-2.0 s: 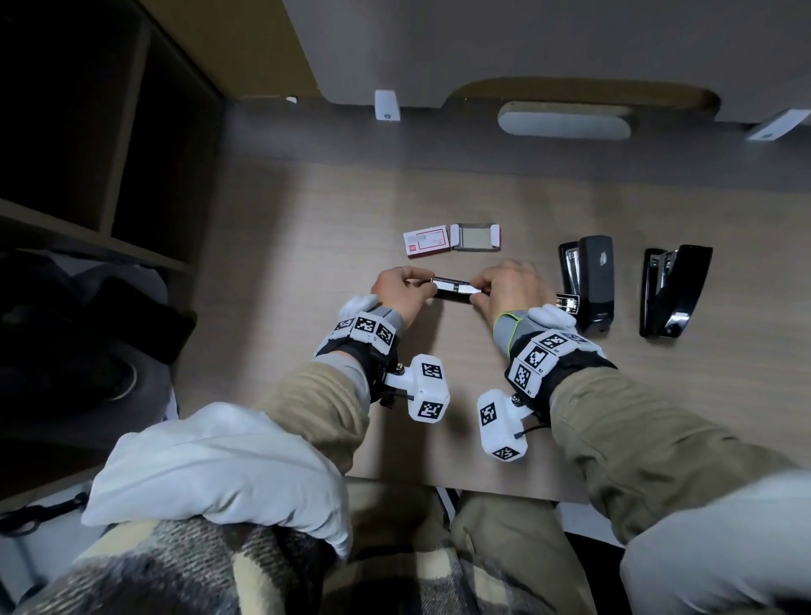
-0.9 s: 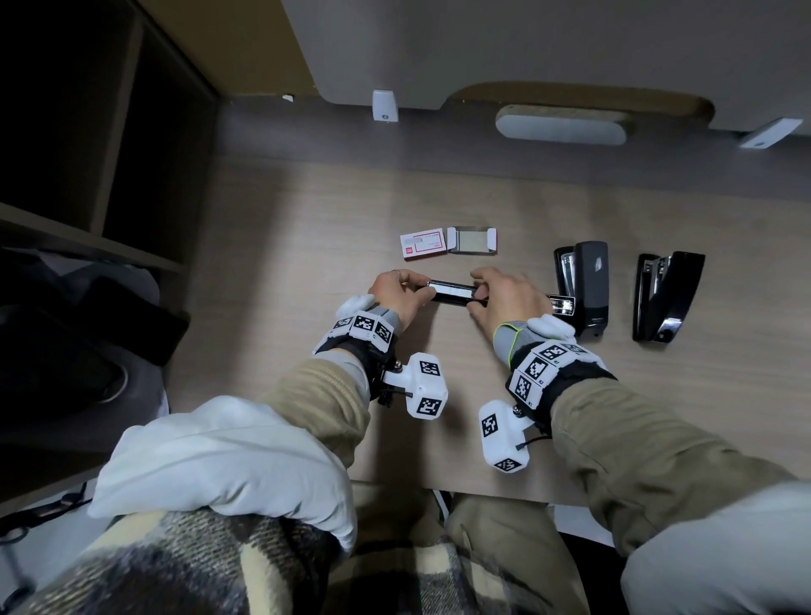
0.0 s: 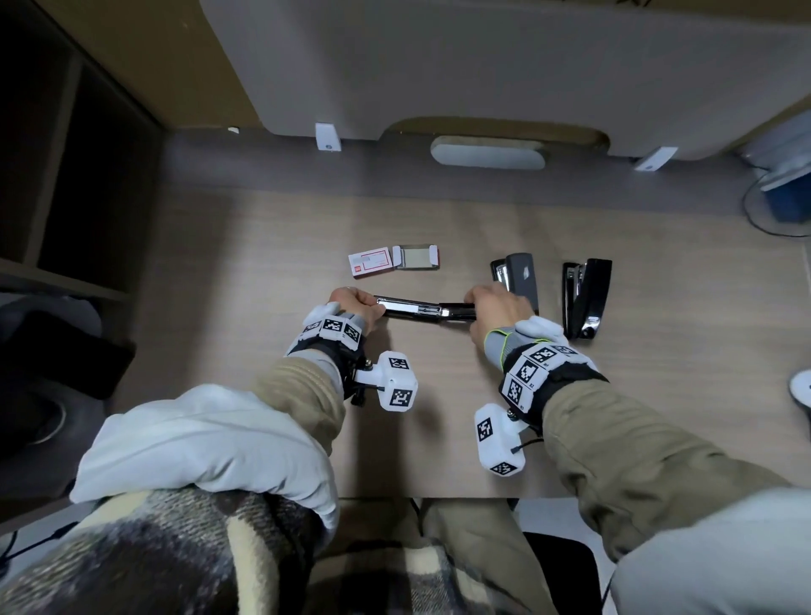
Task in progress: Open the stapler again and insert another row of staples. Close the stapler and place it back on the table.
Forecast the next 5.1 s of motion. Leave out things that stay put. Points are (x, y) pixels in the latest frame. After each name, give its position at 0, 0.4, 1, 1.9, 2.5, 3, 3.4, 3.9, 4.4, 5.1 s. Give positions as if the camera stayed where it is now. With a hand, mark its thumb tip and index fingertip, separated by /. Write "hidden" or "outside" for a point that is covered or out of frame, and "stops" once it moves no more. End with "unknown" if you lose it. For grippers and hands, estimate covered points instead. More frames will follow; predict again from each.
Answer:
small black stapler: (428, 311) (409, 304) (394, 309) (460, 312) (533, 292) (555, 280) stops
gray stapler: (518, 279) (518, 279) (518, 279) (524, 280) (565, 287) (589, 279) stops
large glossy black stapler: (585, 298) (585, 298) (585, 298) (585, 298) (589, 289) (631, 254) (465, 287) (376, 288) (401, 291) (462, 309)
left hand: (382, 306)/(374, 305) (392, 304)/(376, 310) (388, 300)/(374, 309) (465, 298)/(451, 304) (541, 274)/(518, 279) (558, 242)/(536, 256) (438, 257)/(449, 279) (364, 245)/(390, 276) (368, 254)/(407, 279) (465, 262)/(426, 287)
right hand: (481, 324)/(470, 301) (428, 310)/(426, 285) (400, 320)/(399, 300) (508, 311)/(510, 294) (593, 296)/(609, 295) (632, 267)/(654, 266) (468, 284)/(483, 273) (385, 297)/(380, 290) (426, 306)/(418, 320) (465, 301)/(459, 276)

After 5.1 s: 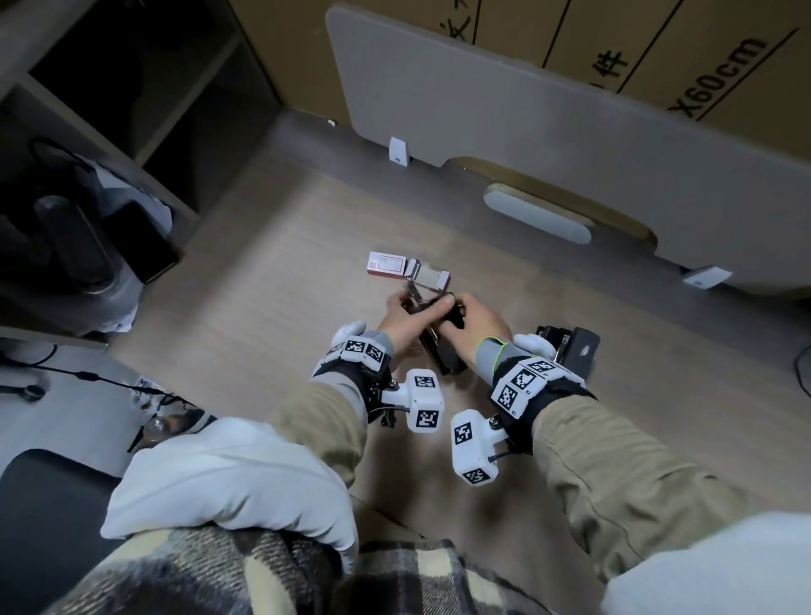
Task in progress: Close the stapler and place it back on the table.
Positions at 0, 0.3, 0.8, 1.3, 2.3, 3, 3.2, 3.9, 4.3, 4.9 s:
large glossy black stapler: (438, 332) (434, 332) (419, 316) (411, 315) (411, 315) (394, 306) (395, 306) (404, 310) (406, 311) (410, 312)
staple box inner tray: (430, 276) (430, 276) (430, 276) (417, 272) (405, 261) (412, 266) stops
strip of staples: hidden hidden hidden hidden hidden (359, 285) (348, 292) (358, 292) (371, 290) (389, 283)
left hand: (448, 288)/(418, 301) (411, 318)/(408, 315) (388, 295)/(379, 300) (369, 267)/(370, 253) (384, 242)/(385, 246) (356, 267)/(353, 283) (345, 278)/(342, 292) (354, 275)/(352, 291) (370, 272)/(366, 290) (397, 270)/(385, 287)
right hand: (438, 323)/(447, 302) (442, 325)/(447, 305) (407, 310)/(429, 299) (421, 270)/(428, 280) (401, 261)/(410, 260) (384, 297)/(393, 294) (386, 300)/(394, 297) (387, 302)/(397, 284) (404, 302)/(403, 287) (377, 283)/(397, 285)

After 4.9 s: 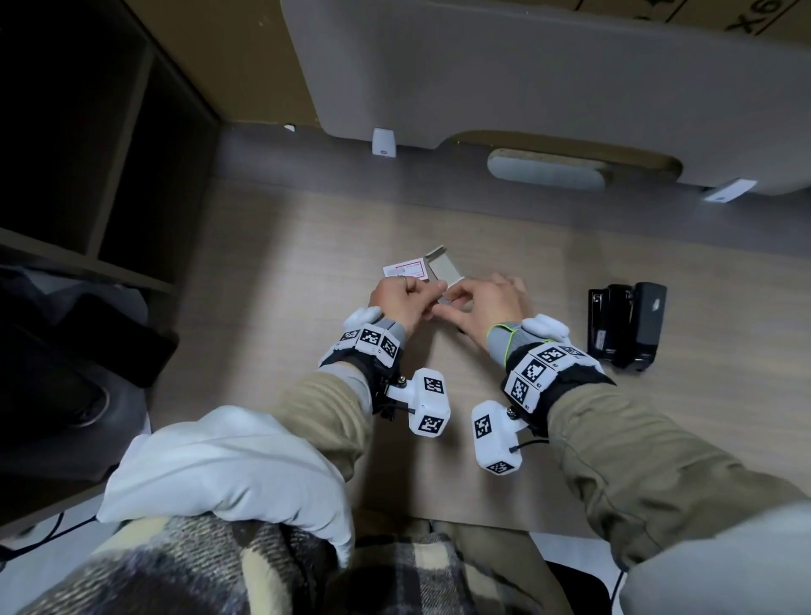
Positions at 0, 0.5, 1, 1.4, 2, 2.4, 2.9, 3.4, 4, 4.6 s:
large glossy black stapler: (459, 318) (463, 318) (467, 322) (465, 321) (467, 322) (467, 323) (468, 323) (491, 323) (513, 334) (528, 324)
strip of staples: (438, 299) (451, 317) (454, 319) (451, 320) (455, 319) (442, 319) (451, 320) (448, 319) hidden hidden
left hand: (442, 282)/(433, 305) (440, 310)/(422, 306) (437, 321)/(434, 322) (438, 320)/(434, 320) (442, 320)/(436, 320) (435, 325)/(437, 321) (432, 325)/(436, 324) (419, 312)/(425, 322) (460, 348)/(475, 341) (489, 324)/(492, 314)
right hand: (432, 306)/(449, 299) (460, 316)/(462, 309) (461, 320)/(467, 314) (459, 321)/(459, 312) (458, 321)/(457, 302) (447, 315)/(459, 315) (477, 301)/(484, 308) (538, 308)/(548, 316) (556, 333)/(551, 342) (554, 345)/(554, 333)

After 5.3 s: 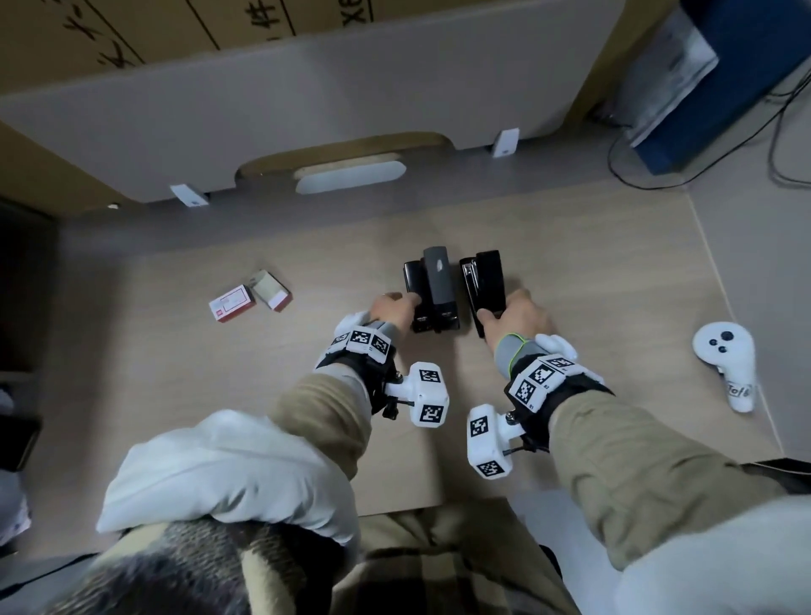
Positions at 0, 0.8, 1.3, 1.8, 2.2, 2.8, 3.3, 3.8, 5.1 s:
large glossy black stapler: (484, 289) (469, 278) (460, 272) stops
red and white staple box sleeve: (231, 303) (231, 303) (230, 302) (239, 294) (258, 296) (284, 282) (350, 282) (382, 287) (381, 299)
staple box inner tray: (269, 290) (269, 290) (269, 290) (272, 288) (266, 289) (296, 276) (372, 277) (400, 283) hidden
left hand: (420, 295)/(414, 301) (294, 274)/(287, 260) (216, 319)/(209, 290) (224, 307)/(225, 285) (245, 305)/(243, 280) (270, 303)/(265, 273) (340, 303)/(332, 272) (376, 309)/(369, 277) (381, 293)/(370, 280)
right hand: (487, 313)/(508, 312) (394, 264)/(431, 243) (262, 305)/(286, 275) (286, 297)/(275, 277) (262, 301)/(257, 280) (290, 276)/(294, 270) (377, 273)/(372, 267) (411, 283)/(402, 274) (440, 269)/(461, 237)

